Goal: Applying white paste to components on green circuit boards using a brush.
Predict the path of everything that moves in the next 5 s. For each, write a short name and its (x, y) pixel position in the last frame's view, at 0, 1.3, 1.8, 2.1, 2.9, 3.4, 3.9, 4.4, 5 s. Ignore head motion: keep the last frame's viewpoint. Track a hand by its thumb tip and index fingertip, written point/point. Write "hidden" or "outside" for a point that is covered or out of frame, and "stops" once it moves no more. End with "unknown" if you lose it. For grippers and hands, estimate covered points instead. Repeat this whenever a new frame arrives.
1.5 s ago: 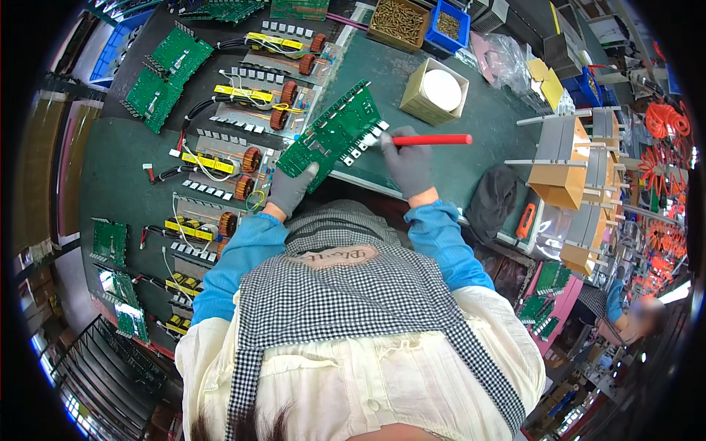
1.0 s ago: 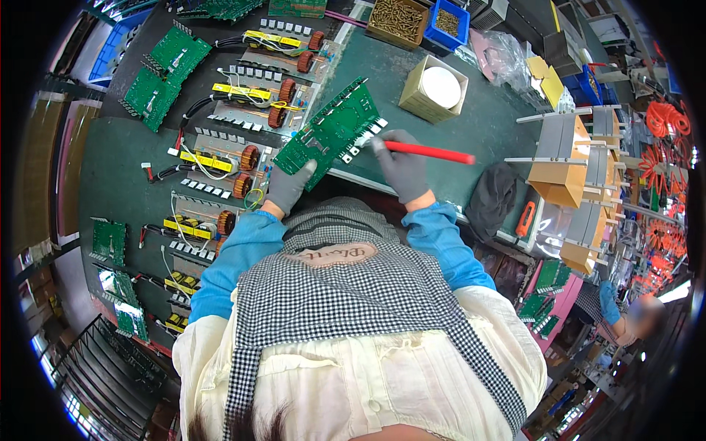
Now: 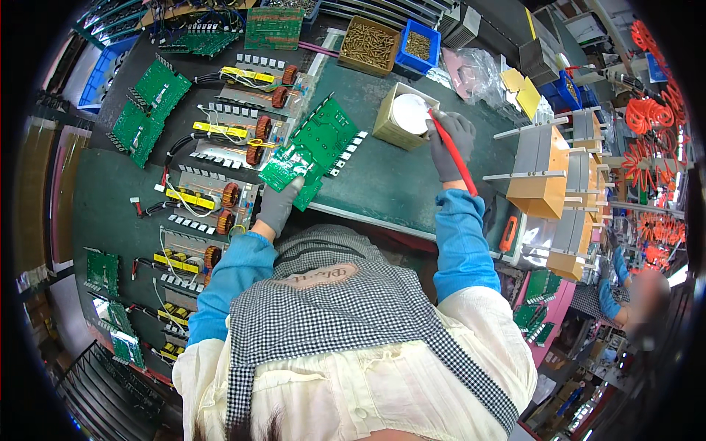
red-handled brush: (450, 147) (404, 146) (391, 156) (387, 164) (435, 161) (441, 133) (455, 161) (433, 145) (434, 145)
green circuit board: (313, 149) (317, 151) (317, 150) (317, 149) (317, 148) (334, 181) (333, 182) (322, 186) (320, 186)
right hand: (429, 123)/(433, 113) (359, 152)/(368, 155) (351, 162)/(362, 164) (346, 168)/(357, 170) (390, 149)/(395, 152) (416, 122)/(416, 112) (431, 136)/(437, 122) (390, 161)/(394, 157) (392, 155)/(394, 154)

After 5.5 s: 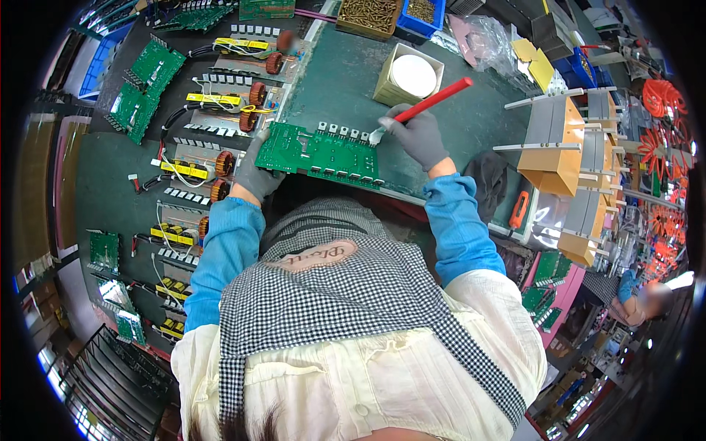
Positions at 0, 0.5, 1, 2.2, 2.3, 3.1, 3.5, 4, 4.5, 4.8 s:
red-handled brush: (421, 107) (421, 101) (411, 98) (452, 107) (451, 110) (402, 100) (392, 101) (387, 88) (388, 84) (374, 85)
left hand: (280, 146)/(285, 134) (279, 144)/(286, 137) (268, 133)/(281, 130) (273, 140)/(286, 135) (271, 138)/(285, 134) (271, 135)/(283, 134) (269, 133)/(280, 131) (271, 134)/(282, 132) (272, 135)/(283, 133) (281, 140)/(282, 132)
right hand: (384, 121)/(391, 120) (375, 118)/(381, 116) (366, 113)/(373, 110) (422, 76)/(430, 72) (422, 78)/(431, 73) (352, 118)/(360, 114) (350, 118)/(358, 114) (340, 114)/(347, 111) (339, 109)/(346, 103) (329, 104)/(338, 98)

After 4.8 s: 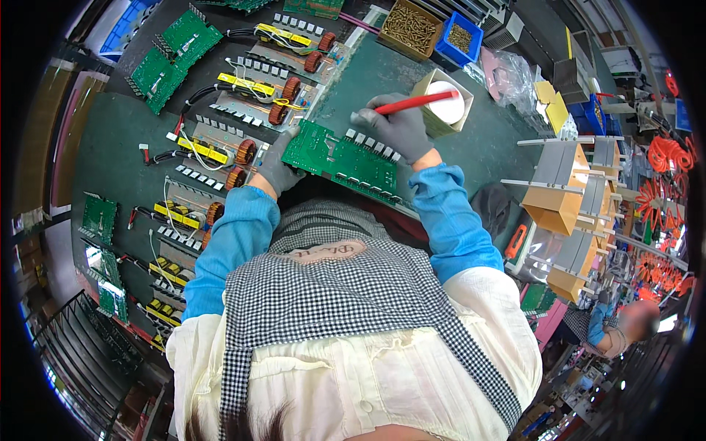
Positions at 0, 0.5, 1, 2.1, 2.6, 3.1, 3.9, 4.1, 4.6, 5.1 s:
red-handled brush: (408, 104) (395, 108) (427, 102) (455, 106) (461, 118) (519, 164) (457, 140) (457, 147) (452, 140) (434, 124)
green circuit board: (342, 159) (340, 160) (336, 162) (95, 178) (105, 169) stops
green circuit board: (158, 78) (158, 78) (158, 78) (158, 78) (158, 78) (148, 83) (346, 128) (343, 126) (336, 129) (337, 129)
left hand: (305, 139)/(305, 131) (295, 133)/(308, 133) (316, 163)/(319, 142) (111, 185)/(110, 175) (164, 104)/(178, 98) (147, 96)/(154, 95) (317, 154)/(326, 138) (316, 152)/(323, 134) (308, 158)/(308, 145) (311, 159)/(310, 146)
right hand: (363, 114)/(371, 109) (356, 126)/(363, 121) (384, 110)/(386, 103) (422, 87)/(419, 84) (418, 100)/(420, 92) (495, 136)/(497, 127) (444, 109)/(455, 102) (446, 122)/(459, 114) (415, 126)/(419, 132) (399, 122)/(405, 132)

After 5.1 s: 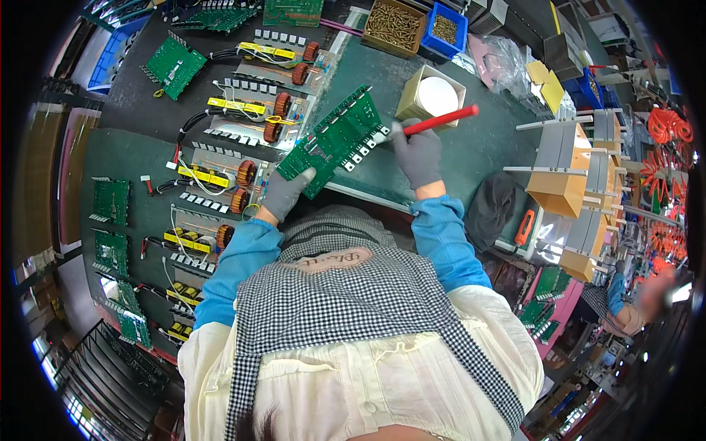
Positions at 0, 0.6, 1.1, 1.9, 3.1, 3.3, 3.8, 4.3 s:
red-handled brush: (430, 123) (437, 119) (437, 122) (428, 141) (449, 149) (451, 150) stops
green circuit board: (334, 140) (334, 139) (333, 140) (333, 138) (329, 137) (327, 138) (325, 138) (317, 138)
left hand: (312, 171)/(310, 158) (312, 171)/(311, 158) (312, 171)/(310, 157) (311, 169)/(309, 155) (308, 172)/(302, 153) (306, 172)/(301, 152) (305, 170)/(300, 152) (298, 169)/(292, 152)
right hand: (395, 126)/(402, 135) (403, 120)/(411, 128) (404, 118)/(409, 125) (388, 139)/(395, 143) (412, 135)/(412, 137) (414, 133)/(413, 134) (420, 130)/(417, 130) (421, 134)/(418, 131)

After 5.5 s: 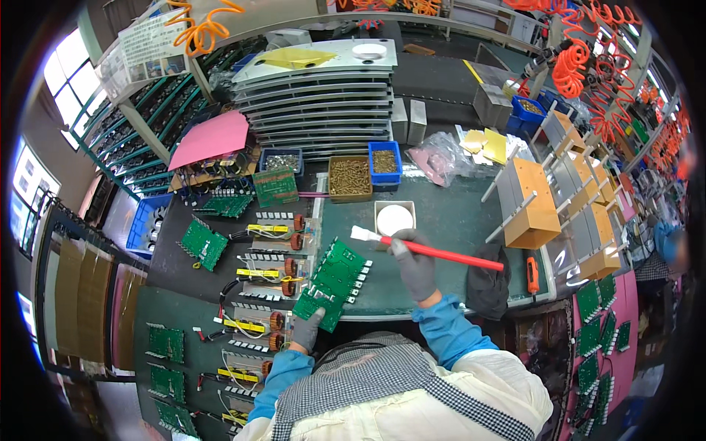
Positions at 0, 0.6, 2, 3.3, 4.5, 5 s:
red-handled brush: (428, 251) (456, 227) (418, 249) (395, 256) (397, 270) (392, 282)
left hand: (323, 310)/(317, 298) (321, 311)/(316, 301) (333, 303)/(329, 294) stops
right hand: (393, 245)/(394, 240) (423, 220)/(426, 212) (384, 252)/(390, 251) (371, 268)/(378, 267) (369, 280)/(375, 280) (365, 288)/(371, 287)

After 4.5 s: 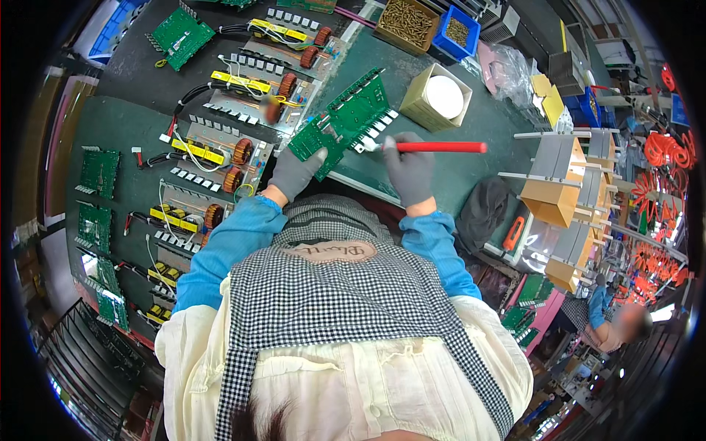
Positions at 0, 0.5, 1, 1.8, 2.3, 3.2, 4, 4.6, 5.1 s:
red-handled brush: (425, 147) (412, 158) (455, 161) (449, 149) (489, 150) (440, 123) (428, 118) (417, 113) (469, 126)
green circuit board: (343, 122) (342, 123) (339, 124) (342, 141) (332, 144) (316, 147) stops
left hand: (323, 153)/(319, 141) (323, 154)/(320, 139) (319, 154)/(316, 139) (291, 141)/(317, 130) (290, 136)/(292, 124) (270, 125)/(281, 126) (269, 121)/(283, 123) (272, 120)/(282, 123) (266, 125)/(278, 128)
right hand: (387, 140)/(391, 143) (378, 147)/(383, 150) (414, 141)/(419, 144) (444, 120)/(450, 107) (443, 134)/(446, 129) (395, 128)/(400, 123) (386, 126)/(392, 122) (376, 124)/(381, 120) (416, 111)/(419, 109)

